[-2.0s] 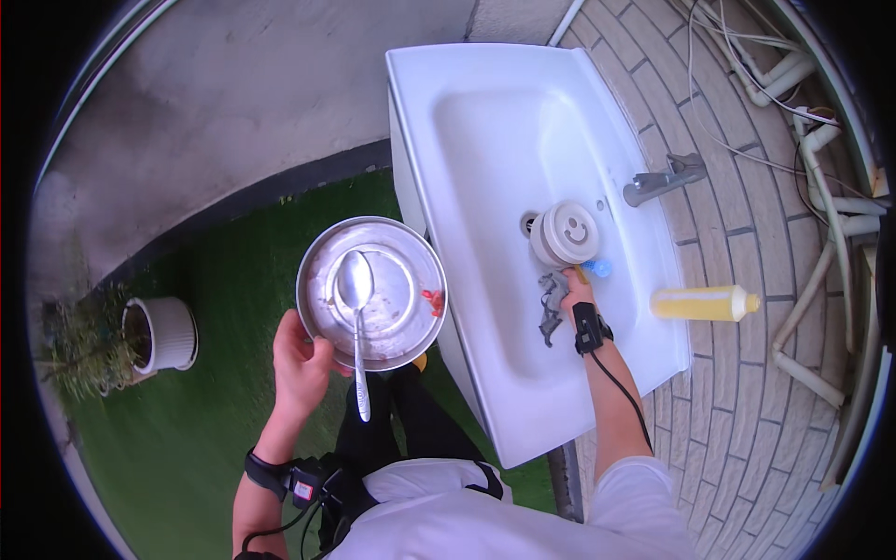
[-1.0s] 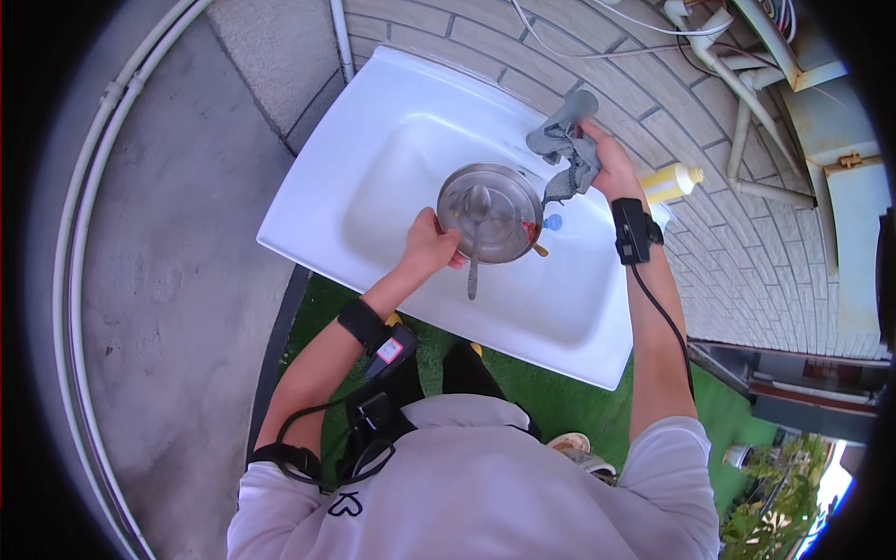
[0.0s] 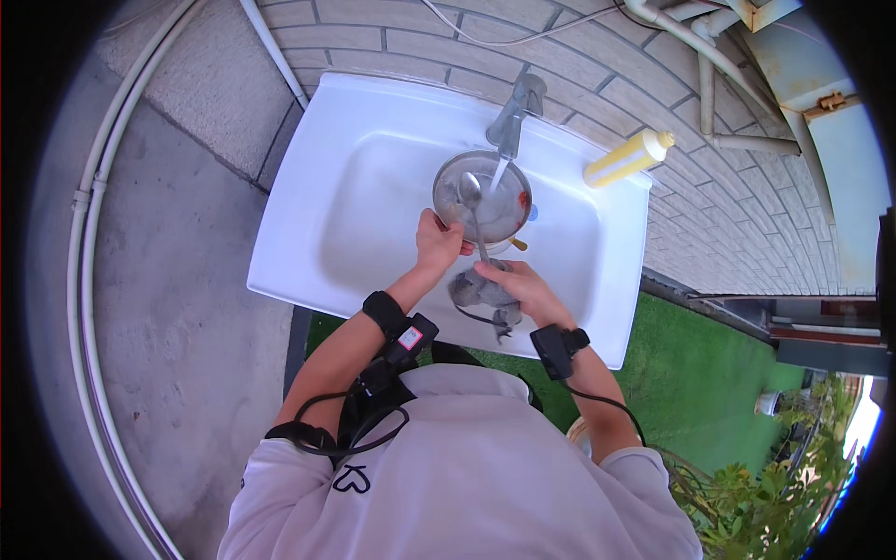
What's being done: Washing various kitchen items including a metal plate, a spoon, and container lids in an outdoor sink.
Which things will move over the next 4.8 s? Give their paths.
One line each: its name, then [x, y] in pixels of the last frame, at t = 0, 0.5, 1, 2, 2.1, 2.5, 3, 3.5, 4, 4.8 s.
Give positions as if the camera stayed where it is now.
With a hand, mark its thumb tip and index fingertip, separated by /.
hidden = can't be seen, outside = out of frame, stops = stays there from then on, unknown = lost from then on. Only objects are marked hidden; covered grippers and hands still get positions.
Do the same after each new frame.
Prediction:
round steel plate: [482, 197] [458, 201] [393, 191] [479, 221] [481, 219] [491, 219] [487, 228] [485, 224] [467, 198] [483, 237]
silver spoon: [476, 217] [474, 241] [450, 234] [489, 230] [491, 229] [467, 224] [458, 256] [456, 247] [442, 238] [446, 269]
gray dishcloth: [484, 297] [486, 297] [483, 297] [471, 294] [469, 295] [464, 302] [497, 216] [499, 206] [492, 209] [481, 226]
left hand: [455, 222]/[446, 224] [434, 225]/[420, 227] [375, 214]/[362, 208] [448, 208]/[452, 217] [451, 206]/[458, 216] [475, 223]/[465, 211] [471, 240]/[466, 215] [466, 241]/[464, 209] [454, 227]/[449, 198] [462, 254]/[468, 219]
right hand: [483, 263]/[481, 276] [496, 276]/[497, 282] [481, 274]/[484, 275] [482, 263]/[477, 267] [478, 265]/[474, 267] [459, 269]/[457, 269] [471, 221]/[473, 203] [477, 210]/[479, 188] [470, 225]/[480, 218] [477, 246]/[474, 220]

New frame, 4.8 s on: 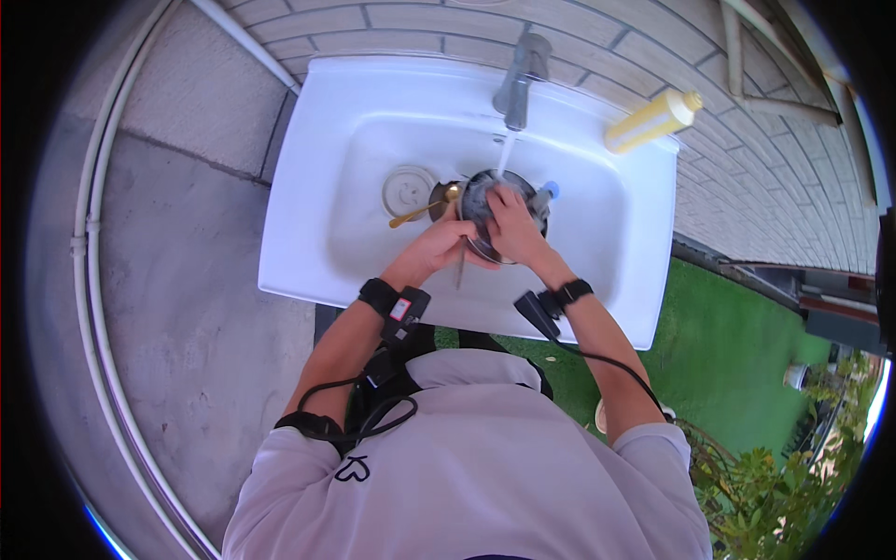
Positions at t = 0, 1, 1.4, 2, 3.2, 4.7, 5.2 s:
round steel plate: [500, 216] [499, 182] [518, 195] [479, 198] [491, 210] [498, 216] [508, 214]
silver spoon: [462, 252] [474, 196] [491, 225] [496, 235] hidden [459, 243] [476, 245]
gray dishcloth: [497, 203] [492, 241] [508, 212] [520, 216] [501, 206] [504, 208] [504, 200]
left hand: [477, 236]/[483, 197] [468, 194]/[484, 195] [475, 189]/[494, 194] [470, 218]/[469, 194] [475, 236]/[474, 195] [479, 231]/[482, 199] [492, 229]/[488, 197]
right hand: [494, 225]/[489, 197] [478, 226]/[487, 212] [491, 204]/[501, 197] [513, 194]/[511, 184] [497, 193]/[511, 181] [520, 199]/[525, 176] [494, 200]/[509, 183]

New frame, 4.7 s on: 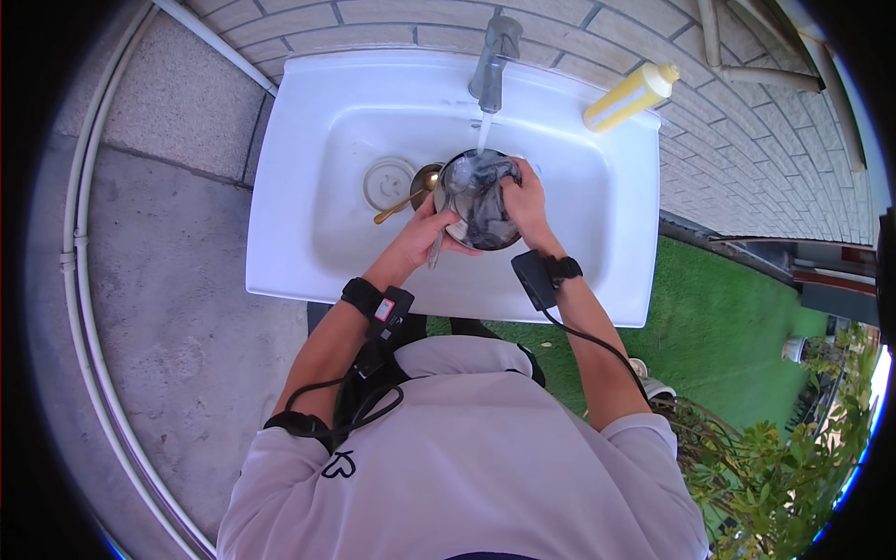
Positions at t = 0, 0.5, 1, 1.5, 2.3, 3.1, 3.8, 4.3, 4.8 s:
round steel plate: [479, 200] [488, 198] [477, 194] [477, 208] [491, 198] [472, 190] [484, 184] [475, 164] [472, 183]
silver spoon: [441, 231] [459, 231] [478, 213] [467, 201] [454, 170] [408, 173] [439, 218] [430, 151] [425, 164]
gray dishcloth: [484, 193] [484, 185] [484, 185] [501, 184] [493, 175] [520, 163] [494, 204] [474, 234] [496, 219]
left hand: [460, 217]/[462, 186] [473, 214]/[468, 182] [471, 207]/[465, 185] [475, 222]/[468, 190] [458, 206]/[458, 180] [431, 205]/[437, 191] [456, 219]/[468, 222] [426, 175]/[424, 179] [424, 183]/[415, 196]
right hand: [500, 183]/[504, 160] [474, 186]/[488, 168] [484, 184]/[483, 172] [489, 170]/[503, 165] [468, 190]/[467, 178] [525, 177]/[523, 162] [510, 157]/[478, 155] [494, 191]/[477, 190] [503, 184]/[501, 187]

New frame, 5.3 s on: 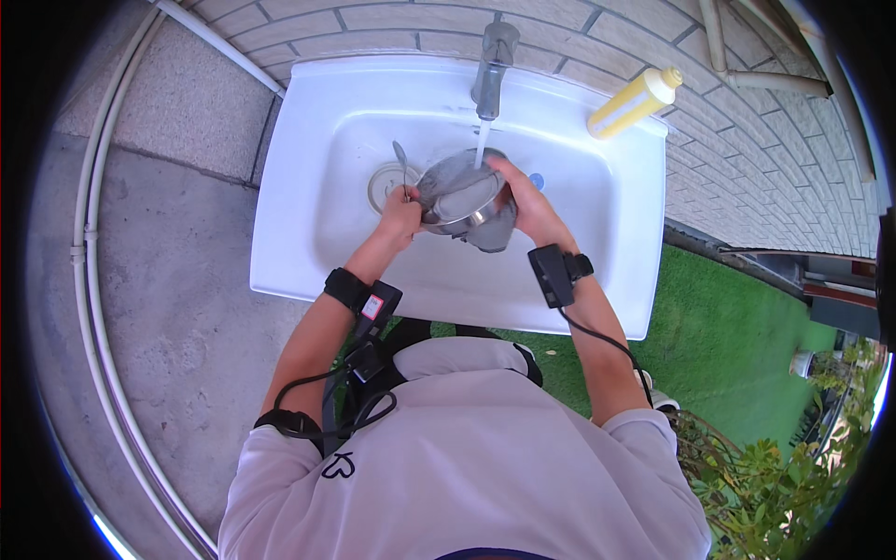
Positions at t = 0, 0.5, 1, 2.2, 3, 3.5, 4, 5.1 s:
round steel plate: [463, 193] [432, 168] [442, 172] [439, 199] [470, 225] [452, 161] [450, 212] [446, 186]
silver spoon: [405, 171] [403, 169] [401, 168] [411, 153] [404, 151] [400, 150] [448, 151] [426, 132]
gray dishcloth: [490, 227] [442, 168] [450, 234] [496, 192] [464, 167] [452, 222] [469, 182] [495, 178]
left hand: [429, 200]/[423, 202] [437, 202]/[442, 201] [427, 205]/[412, 190] [393, 180]/[397, 178] [434, 188]/[435, 186] [418, 177]/[411, 177] [437, 176]/[428, 174] [413, 191]/[410, 172]
right hand: [496, 160]/[488, 173] [440, 185]/[440, 165] [475, 180]/[440, 183] [477, 185]/[483, 172] [468, 178]/[470, 156] [464, 200]/[457, 202] [481, 188]/[481, 175] [505, 180]/[511, 175]

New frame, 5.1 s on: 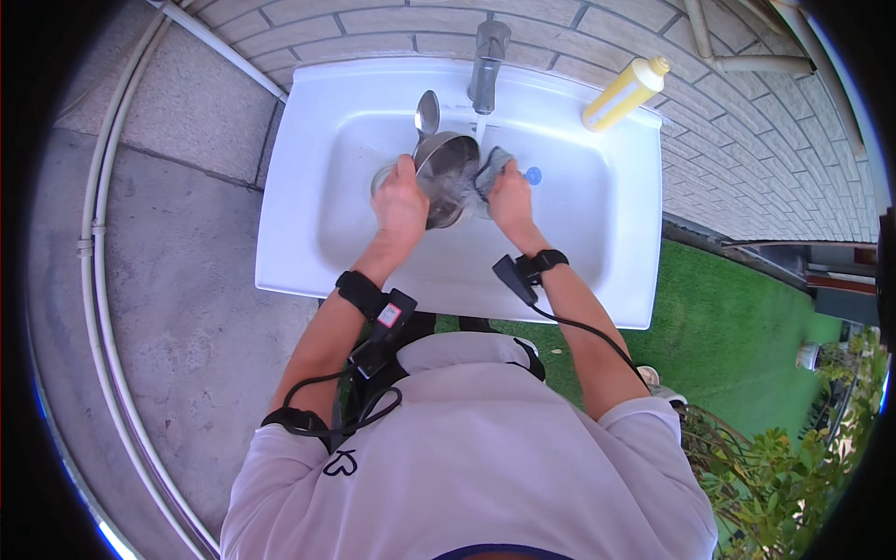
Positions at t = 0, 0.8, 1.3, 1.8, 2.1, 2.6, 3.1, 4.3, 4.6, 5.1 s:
round steel plate: [444, 179] [318, 123] stops
silver spoon: [423, 129] [280, 130] [300, 128] [307, 135] stops
gray dishcloth: [491, 172] [517, 257] [517, 266] [510, 262] [495, 236] [476, 184] [470, 182] [469, 210] [470, 231] [533, 234]
gold spoon: [382, 211] [382, 211] [382, 211] [406, 198] [406, 185] [459, 181] hidden [472, 151] [402, 145] [314, 111]
left hand: [412, 186]/[408, 168] [285, 134]/[283, 142] [308, 134]/[303, 137] [412, 224]/[404, 221] [404, 212]/[402, 217] [445, 194]/[445, 206] [450, 190]/[451, 192] [477, 154]/[484, 166] [398, 128]/[410, 137] [317, 124]/[310, 115]
right hand: [501, 174]/[507, 169] [532, 237]/[530, 238] [534, 249]/[531, 248] [530, 244]/[524, 242] [518, 214]/[504, 209] [474, 163]/[486, 163] [473, 151]/[471, 155] [465, 178]/[460, 187] [468, 202]/[462, 213] [536, 203]/[531, 209]

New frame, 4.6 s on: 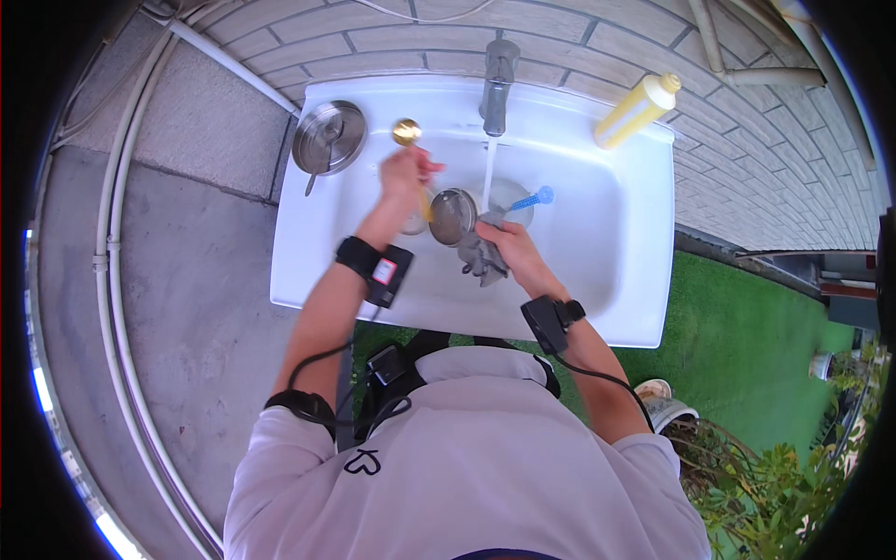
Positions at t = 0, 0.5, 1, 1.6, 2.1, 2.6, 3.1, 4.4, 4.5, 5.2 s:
gray dishcloth: [484, 252] [548, 254] [549, 203] [514, 197] [489, 192] [482, 206] [485, 200] [492, 245] [497, 231] [497, 216]
gold spoon: [416, 168] [328, 129] [325, 145] stops
blue-handled spoon: [525, 202] [525, 202] [525, 202] [487, 196] [472, 209] [463, 200] [474, 212] [494, 222] [493, 225] [456, 177]
left hand: [413, 146]/[425, 155] [332, 140]/[324, 130] [485, 210]/[489, 220] [490, 191]/[492, 207] [483, 209]/[477, 225] [469, 199]/[471, 212] [477, 226]/[472, 214] [482, 168]/[487, 170] [481, 165]/[484, 166] [448, 146]/[461, 151]
right hand: [483, 223]/[477, 234] [550, 223]/[546, 228] [543, 203]/[554, 199] [520, 179]/[509, 180] [489, 174]/[484, 175] [496, 176]/[480, 179] [484, 178]/[484, 178] [492, 195]/[483, 205] [486, 204]/[483, 211] [487, 213]/[489, 209]

